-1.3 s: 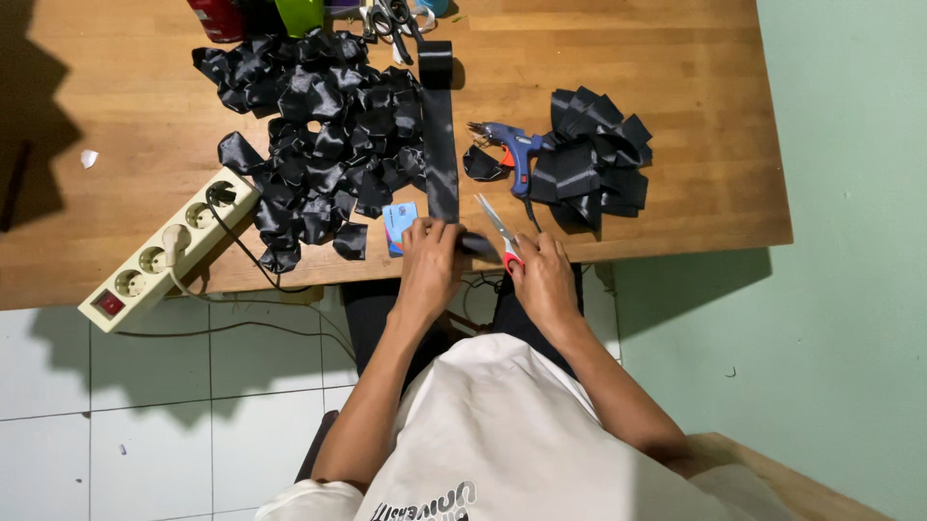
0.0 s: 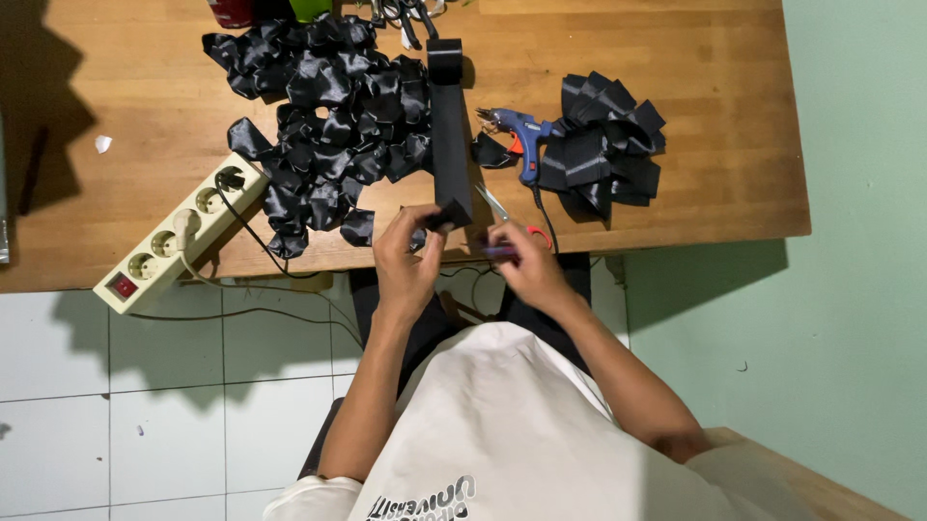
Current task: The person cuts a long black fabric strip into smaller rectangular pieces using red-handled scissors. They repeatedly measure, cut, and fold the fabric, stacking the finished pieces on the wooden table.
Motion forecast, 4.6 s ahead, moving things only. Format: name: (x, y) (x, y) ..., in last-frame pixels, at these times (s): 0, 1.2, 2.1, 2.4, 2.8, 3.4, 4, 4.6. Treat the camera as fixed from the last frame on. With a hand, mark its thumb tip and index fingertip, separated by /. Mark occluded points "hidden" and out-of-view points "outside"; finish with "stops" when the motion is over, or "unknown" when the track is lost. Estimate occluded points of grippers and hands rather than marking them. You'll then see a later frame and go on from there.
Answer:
black satin ribbon strip with roll: (449, 142) (459, 176) (464, 178) (460, 176) (457, 191) (472, 194) (458, 179) (464, 167)
small blue card: (501, 252) (494, 216) hidden hidden hidden hidden (497, 262) hidden
left hand: (440, 231)/(446, 220) (481, 233)/(474, 244) (498, 242)/(492, 252) (495, 239)/(488, 247) (442, 234)/(456, 279) (463, 222)/(479, 229) (472, 204)/(489, 211) (478, 219)/(507, 217)
right hand: (498, 270)/(491, 253) (518, 231)/(516, 215) (523, 221)/(524, 223) (519, 222)/(522, 224) (525, 221)/(532, 228) (501, 229)/(504, 229) (495, 250)/(487, 234) (505, 257)/(507, 253)

